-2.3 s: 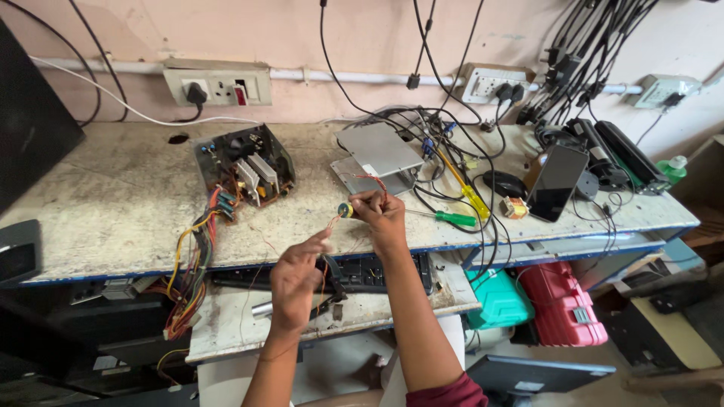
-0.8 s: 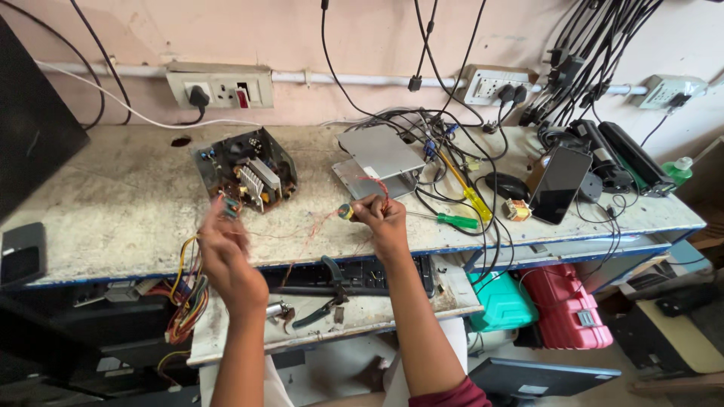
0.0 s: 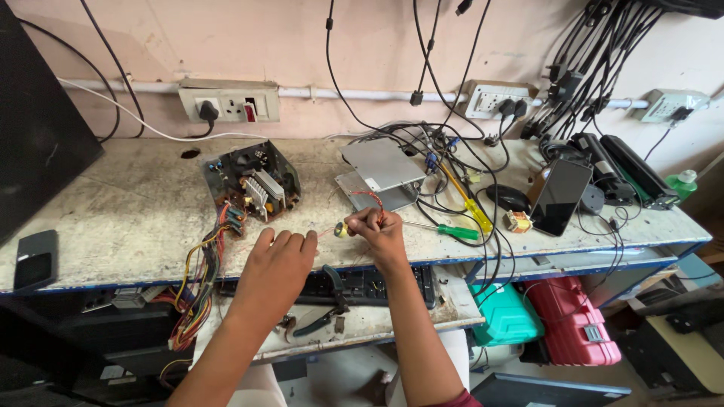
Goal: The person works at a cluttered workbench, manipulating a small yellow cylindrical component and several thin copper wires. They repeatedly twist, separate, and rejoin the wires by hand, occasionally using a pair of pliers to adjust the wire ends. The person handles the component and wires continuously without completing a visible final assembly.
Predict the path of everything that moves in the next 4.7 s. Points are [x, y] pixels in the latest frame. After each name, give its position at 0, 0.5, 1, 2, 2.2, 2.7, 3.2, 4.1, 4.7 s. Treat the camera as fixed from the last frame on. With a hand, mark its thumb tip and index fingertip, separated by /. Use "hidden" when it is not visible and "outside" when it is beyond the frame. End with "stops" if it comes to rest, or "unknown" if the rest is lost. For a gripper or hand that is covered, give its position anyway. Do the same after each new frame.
small yellow ring coil with copper wires: [342, 230] [346, 232] [370, 213] [352, 220] [347, 218] [349, 208] [355, 218] [323, 213] [322, 207]
left hand: [302, 257]/[308, 234] [311, 285]/[314, 278] [261, 307]/[289, 299] [124, 252]/[110, 257] [144, 233]/[147, 192] [294, 225]/[303, 203] [260, 245]/[241, 206] [329, 217]/[322, 204] [331, 216]/[324, 199]
right hand: [352, 224]/[374, 233] [355, 224]/[380, 233] [381, 205]/[395, 221] [362, 208]/[369, 214] [357, 212]/[372, 225] [383, 200]/[372, 215] [386, 201]/[374, 215] [371, 217]/[365, 235] [445, 291]/[434, 316]

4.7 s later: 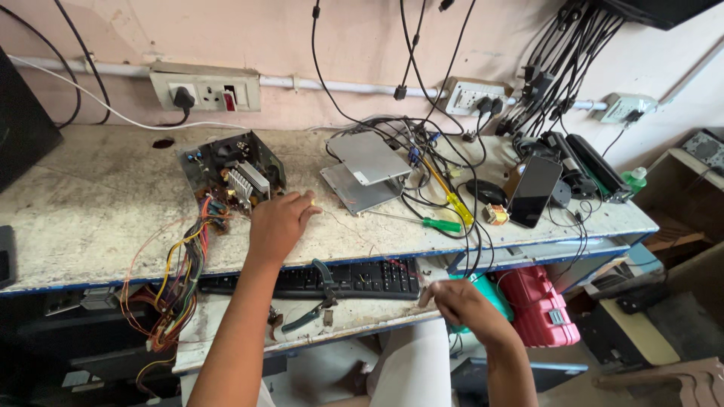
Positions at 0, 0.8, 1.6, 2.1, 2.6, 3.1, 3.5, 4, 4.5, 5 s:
small yellow ring coil with copper wires: [311, 202] [320, 211] [318, 210] [317, 211] [329, 212] [332, 211] [332, 213] [327, 208] [322, 206] [321, 203]
left hand: [321, 211]/[313, 194] [327, 219]/[322, 202] [323, 221]/[317, 202] [309, 218]/[320, 200] [317, 214]/[317, 211] [320, 220]/[322, 216] [320, 225]/[323, 220] [318, 213]/[318, 212] [313, 206]/[312, 214] [313, 205]/[311, 211]
right hand: [434, 283]/[423, 307] [450, 220]/[427, 200] [354, 210]/[338, 184] [342, 217]/[337, 201] [329, 230]/[336, 202] [333, 225]/[334, 203] [331, 226]/[332, 205] [338, 214]/[340, 199] [358, 209]/[346, 201] [355, 203]/[358, 200]

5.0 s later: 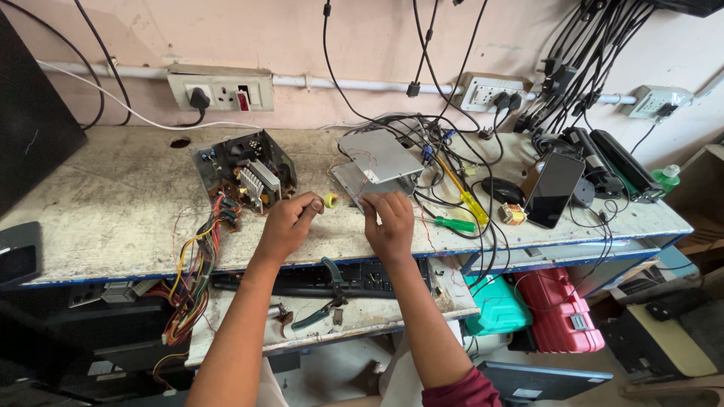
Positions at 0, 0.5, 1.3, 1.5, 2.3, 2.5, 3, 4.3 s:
small yellow ring coil with copper wires: [329, 200] [333, 209] [329, 210] [328, 211] stops
left hand: [322, 202]/[320, 208] [339, 224]/[334, 194] [336, 226]/[330, 201] [334, 225]/[330, 203] [338, 226]/[332, 203] [336, 230]/[337, 206] [344, 234]/[338, 207] [339, 229]/[334, 206]
right hand: [364, 200]/[366, 198] [362, 205]/[364, 207] [349, 215]/[349, 213] [344, 220]/[342, 218] [371, 196]/[380, 192] [370, 194]/[381, 183] [389, 194]/[383, 189] [361, 210]/[366, 200]

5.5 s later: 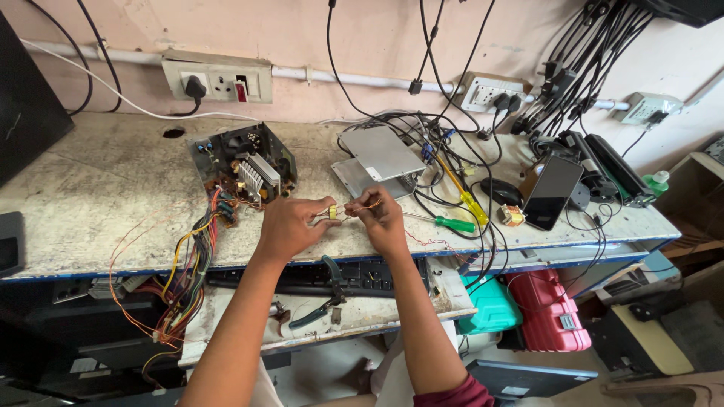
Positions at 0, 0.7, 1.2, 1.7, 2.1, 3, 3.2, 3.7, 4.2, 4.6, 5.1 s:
left hand: [335, 223]/[335, 202] [340, 224]/[333, 203] [338, 228]/[340, 210] [337, 232]/[330, 224] [342, 233]/[338, 213] [340, 222]/[334, 210] [338, 222]/[334, 209] [339, 229]/[334, 215] [338, 226]/[339, 207] [334, 210]/[332, 209] [325, 203]/[325, 200]
right hand: [357, 208]/[361, 199] [359, 205]/[361, 199] [340, 211]/[342, 203] [336, 223]/[336, 212] [345, 217]/[343, 223] [430, 195]/[405, 184] [348, 214]/[345, 204] [340, 217]/[340, 213] [346, 231]/[343, 226] [370, 201]/[363, 188] [354, 220]/[344, 199]

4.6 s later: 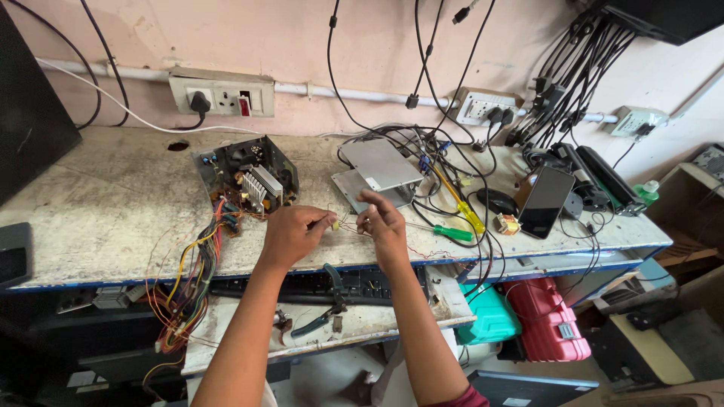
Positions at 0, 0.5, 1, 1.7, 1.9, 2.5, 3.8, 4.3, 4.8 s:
small yellow ring coil with copper wires: [335, 224] [330, 216] [324, 221] [326, 226] [325, 222] [356, 193] [388, 215] [385, 220] [388, 222]
left hand: [336, 218]/[334, 217] [327, 211]/[327, 208] [324, 206]/[318, 210] [328, 213]/[321, 220] [325, 208]/[321, 216] [359, 191]/[354, 183] [390, 223]/[387, 208] [395, 227]/[382, 205] [396, 225]/[388, 208]
right hand: [370, 209]/[364, 196] [356, 227]/[346, 206] [369, 226]/[364, 216] [390, 215]/[376, 202] [375, 238]/[352, 212] [373, 204]/[374, 197] [402, 224]/[400, 216] [396, 232]/[393, 224] [396, 235]/[402, 232]

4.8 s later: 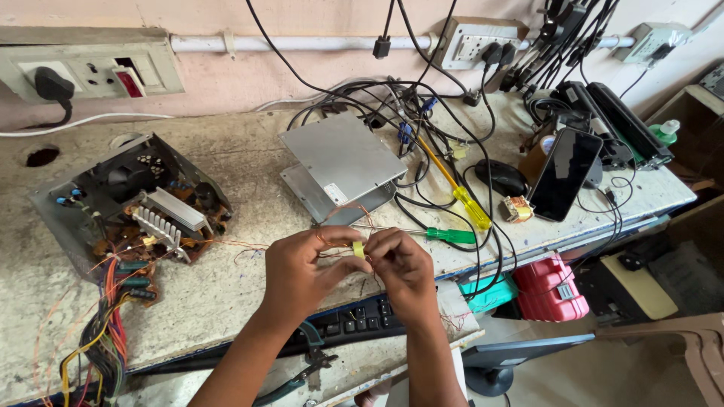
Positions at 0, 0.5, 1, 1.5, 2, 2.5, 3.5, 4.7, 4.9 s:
small yellow ring coil with copper wires: [359, 249] [366, 253] [363, 269] [357, 253] [367, 266] [354, 249] hidden [450, 227] [448, 233]
left hand: [370, 263]/[357, 233] [373, 268]/[366, 238] [349, 269]/[359, 239] [369, 265]/[350, 249] [377, 285]/[366, 257] [370, 266]/[358, 232] [346, 269]/[340, 251] [283, 258]/[277, 263] [274, 246]/[264, 256]
right hand: [370, 258]/[378, 257] [374, 265]/[387, 249] [363, 282]/[365, 263] [452, 249]/[437, 238] [526, 232]/[509, 231] [495, 231]/[517, 211] [381, 261]/[378, 250] [443, 231]/[454, 217] [437, 236]/[448, 221]

